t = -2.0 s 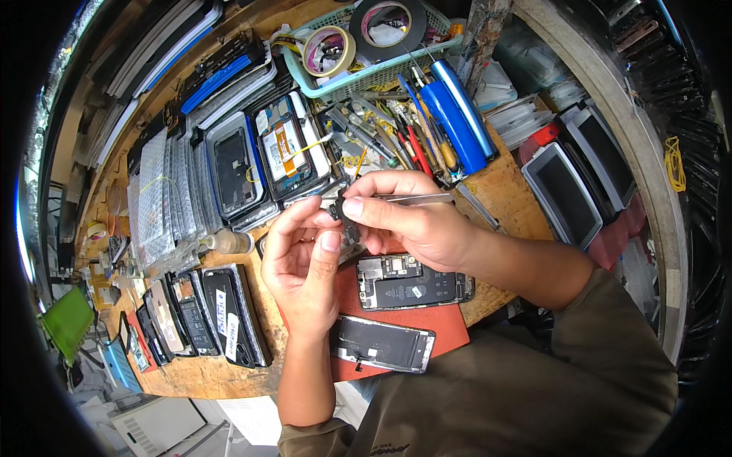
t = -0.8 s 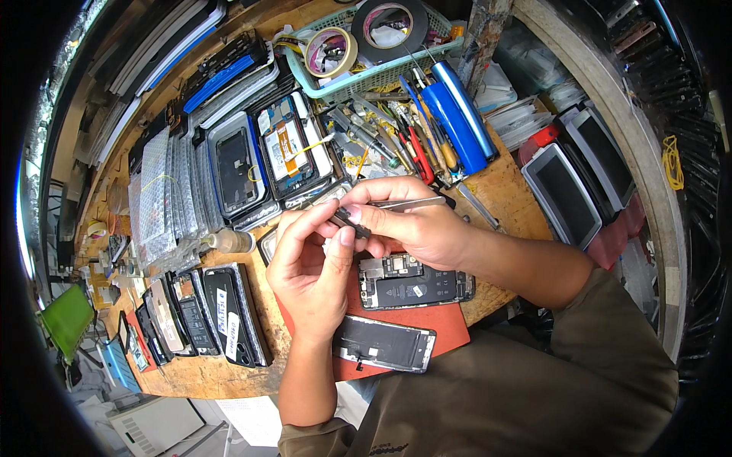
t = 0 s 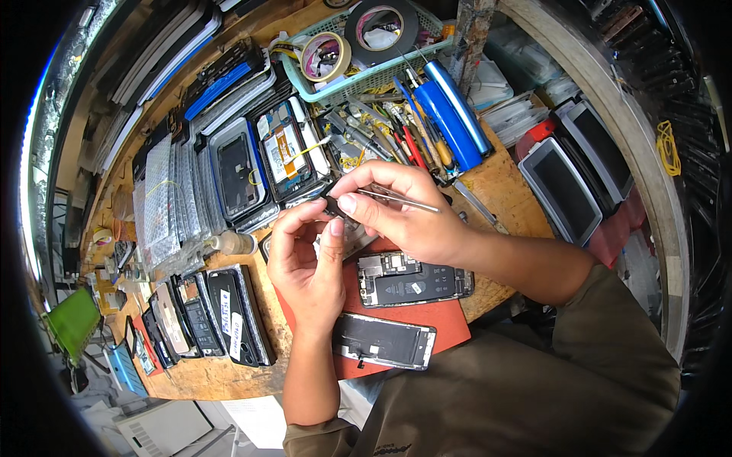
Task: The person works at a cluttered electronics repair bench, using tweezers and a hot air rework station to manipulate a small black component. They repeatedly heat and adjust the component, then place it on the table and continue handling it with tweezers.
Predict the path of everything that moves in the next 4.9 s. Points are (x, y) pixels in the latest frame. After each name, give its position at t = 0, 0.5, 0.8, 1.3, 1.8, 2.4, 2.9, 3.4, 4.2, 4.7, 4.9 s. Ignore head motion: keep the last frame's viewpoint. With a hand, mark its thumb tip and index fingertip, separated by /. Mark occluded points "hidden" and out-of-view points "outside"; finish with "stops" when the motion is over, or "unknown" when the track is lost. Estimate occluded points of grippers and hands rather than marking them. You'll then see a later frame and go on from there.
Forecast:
metal tweezers: (395, 199) (397, 224) (399, 211) (393, 191) (387, 215) (400, 206) (397, 208) (396, 184) (387, 178) hidden hidden
left hand: (337, 224)/(318, 204) (328, 229)/(308, 216) (328, 227)/(315, 218) (327, 228)/(318, 216) (334, 228)/(327, 221) (336, 232)/(327, 215) (334, 231)/(328, 219) (322, 222)/(324, 216) (317, 219)/(315, 213) (306, 219)/(303, 206) (307, 218)/(303, 205)
right hand: (344, 202)/(336, 197) (347, 223)/(344, 198) (348, 221)/(354, 184) (350, 217)/(335, 180) (355, 227)/(354, 218) (351, 227)/(349, 201) (348, 228)/(348, 202) (350, 209)/(344, 163) (389, 158)/(374, 145) (352, 218)/(349, 206) (355, 218)/(355, 214)

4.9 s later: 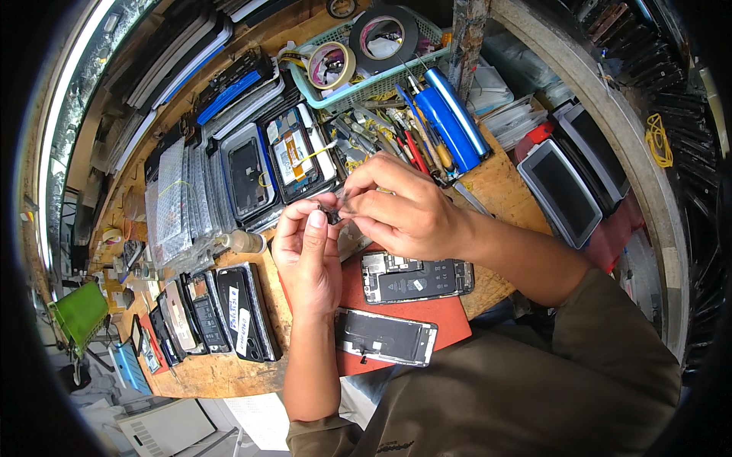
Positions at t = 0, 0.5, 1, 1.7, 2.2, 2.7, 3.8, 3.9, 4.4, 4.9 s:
left hand: (314, 216)/(311, 205) (314, 216)/(315, 203) (307, 223)/(316, 202) (327, 227)/(316, 200) (329, 220)/(313, 192) (334, 221)/(321, 193) (329, 222)/(321, 195) (333, 220)/(327, 198) (328, 213)/(328, 210) (337, 215)/(335, 202)
right hand: (359, 216)/(359, 212) (360, 213)/(365, 211) (362, 229)/(363, 223) (363, 235)/(351, 227) (354, 212)/(347, 204) (351, 217)/(348, 205) (348, 202)/(338, 194) (351, 193)/(338, 194) (352, 202)/(340, 206) (350, 218)/(342, 215)

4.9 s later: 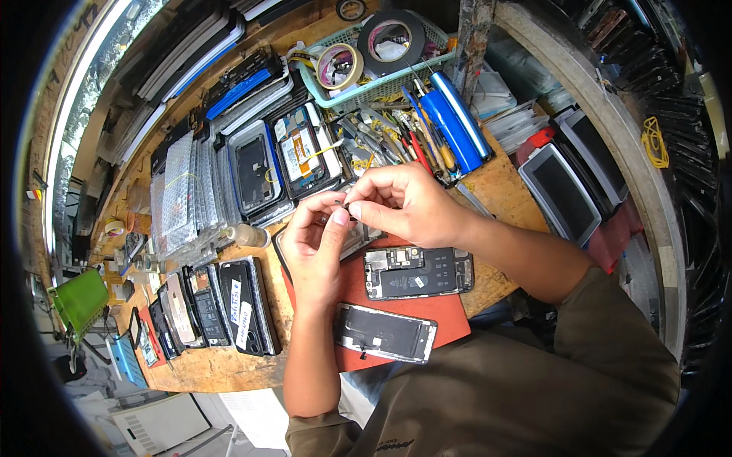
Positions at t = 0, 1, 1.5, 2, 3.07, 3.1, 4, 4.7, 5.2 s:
small black flex cable component: (347, 207) (341, 201) (345, 204) (321, 204) (329, 207) (328, 207) (333, 205) (344, 202) (348, 196)
left hand: (342, 210)/(341, 198) (341, 209)/(329, 195) (331, 203)/(326, 187) (298, 199)/(300, 192) (296, 205)/(299, 198) (296, 205)/(299, 198) (310, 197)/(316, 195) (305, 200)/(327, 193) (334, 199)/(335, 189)
right hand: (355, 213)/(347, 211) (353, 211)/(347, 201) (355, 198)/(346, 201) (351, 216)/(335, 205) (356, 211)/(347, 188) (357, 210)/(348, 187) (363, 191)/(358, 175) (355, 199)/(356, 202) (357, 191)/(356, 194)

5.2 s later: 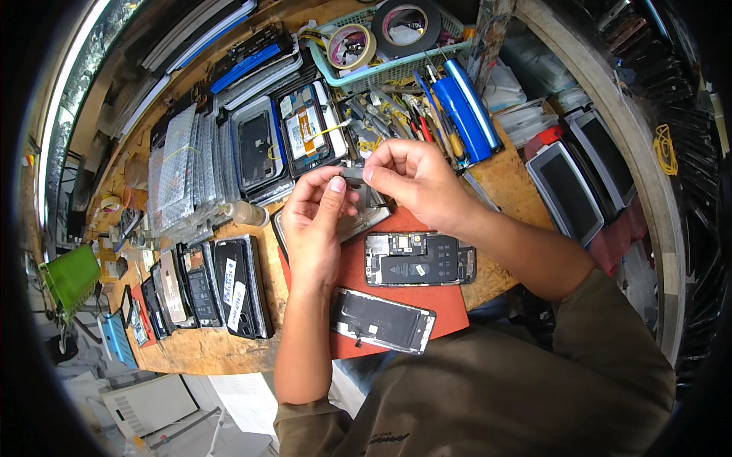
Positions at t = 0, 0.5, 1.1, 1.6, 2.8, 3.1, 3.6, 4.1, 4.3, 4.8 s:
small black flex cable component: (353, 177) (348, 187) (349, 184) (350, 189) (375, 125) (379, 120) (408, 85) (384, 112) (361, 172) (383, 274)
opened phone body with battery: (420, 258) (420, 258) (420, 258) (420, 258) (427, 258) (428, 265) (359, 174) (347, 177) stops
left hand: (339, 179)/(340, 170) (334, 173)/(343, 163) (342, 177)/(338, 153) (232, 275)/(233, 263) (403, 264)/(398, 224) (428, 294)/(439, 235) (357, 199)/(367, 138) (216, 298)/(201, 273) unknown
right hand: (363, 172)/(362, 176) (369, 170)/(375, 182) (365, 168)/(365, 181) (357, 178)/(371, 186) (375, 115)/(383, 130) (379, 111)/(385, 125) (412, 79)/(415, 99) (402, 105)/(416, 120) (381, 156)/(393, 165) (396, 229)/(404, 208)

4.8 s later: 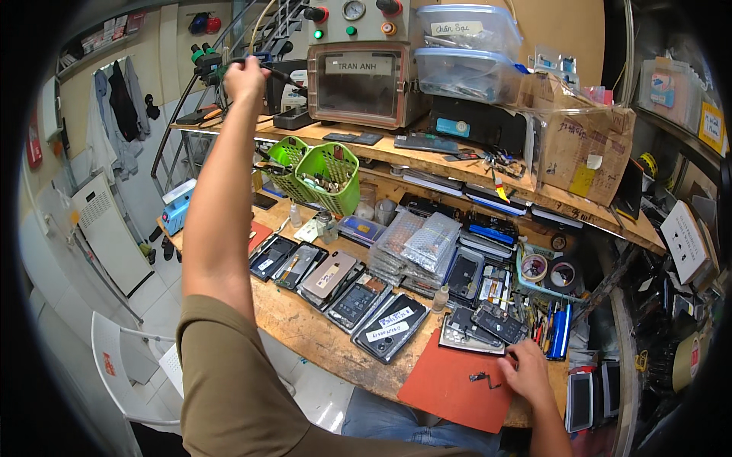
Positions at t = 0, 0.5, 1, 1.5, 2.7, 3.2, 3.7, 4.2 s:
black-handled soldering iron: (274, 73) (206, 73) (204, 31) (425, 335) (363, 230) (292, 108) (290, 103) (295, 125)
metal soldering iron sleeve: hidden (246, 72) (239, 32) (472, 285) hidden (281, 134) (286, 125) (270, 121)
left hand: (252, 56)/(256, 66) (167, 69)/(171, 70) (162, 25)/(162, 21) (341, 351)/(323, 334) (351, 235)/(346, 233) (285, 110)/(300, 127) (282, 116)/(295, 121) (277, 118)/(279, 121)
right hand: (500, 362)/(510, 356) (461, 320)/(462, 310) (450, 370)/(453, 366) (431, 387)/(425, 354) (373, 280)/(363, 284) (300, 164)/(290, 186) (290, 143)/(291, 165) (294, 149)/(292, 165)

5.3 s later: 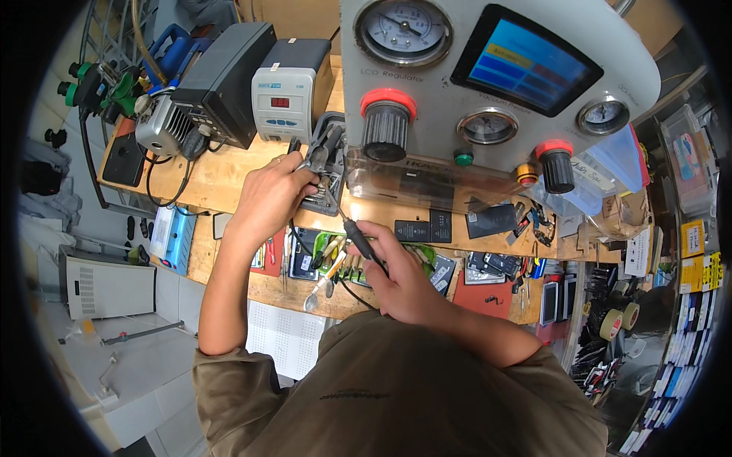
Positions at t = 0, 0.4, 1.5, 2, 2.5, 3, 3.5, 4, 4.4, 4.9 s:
black-handled soldering iron: (358, 239) (352, 236) (385, 282) (384, 295) (381, 292) (381, 294) (381, 297) (386, 296) (380, 293) (377, 301)
metal soldering iron sleeve: (305, 163) (301, 180) (289, 235) (301, 252) (285, 226) (329, 253) (335, 259) (347, 259) (341, 255) (339, 265)
left hand: (310, 189)/(309, 182) (292, 178)/(287, 176) (316, 237)/(316, 232) (331, 253)/(326, 261) (280, 226)/(272, 182) (338, 259)/(330, 217) (357, 276)/(349, 216) (353, 278)/(350, 213) (351, 275)/(351, 224) (342, 284)/(349, 229)
right hand: (368, 263)/(361, 224) (358, 258)/(352, 220) (400, 304)/(383, 267) (401, 313)/(380, 279) (394, 312)/(377, 278) (391, 311)/(375, 276) (391, 314)/(377, 280) (393, 314)/(380, 280) (389, 313)/(378, 279) (386, 318)/(373, 284)

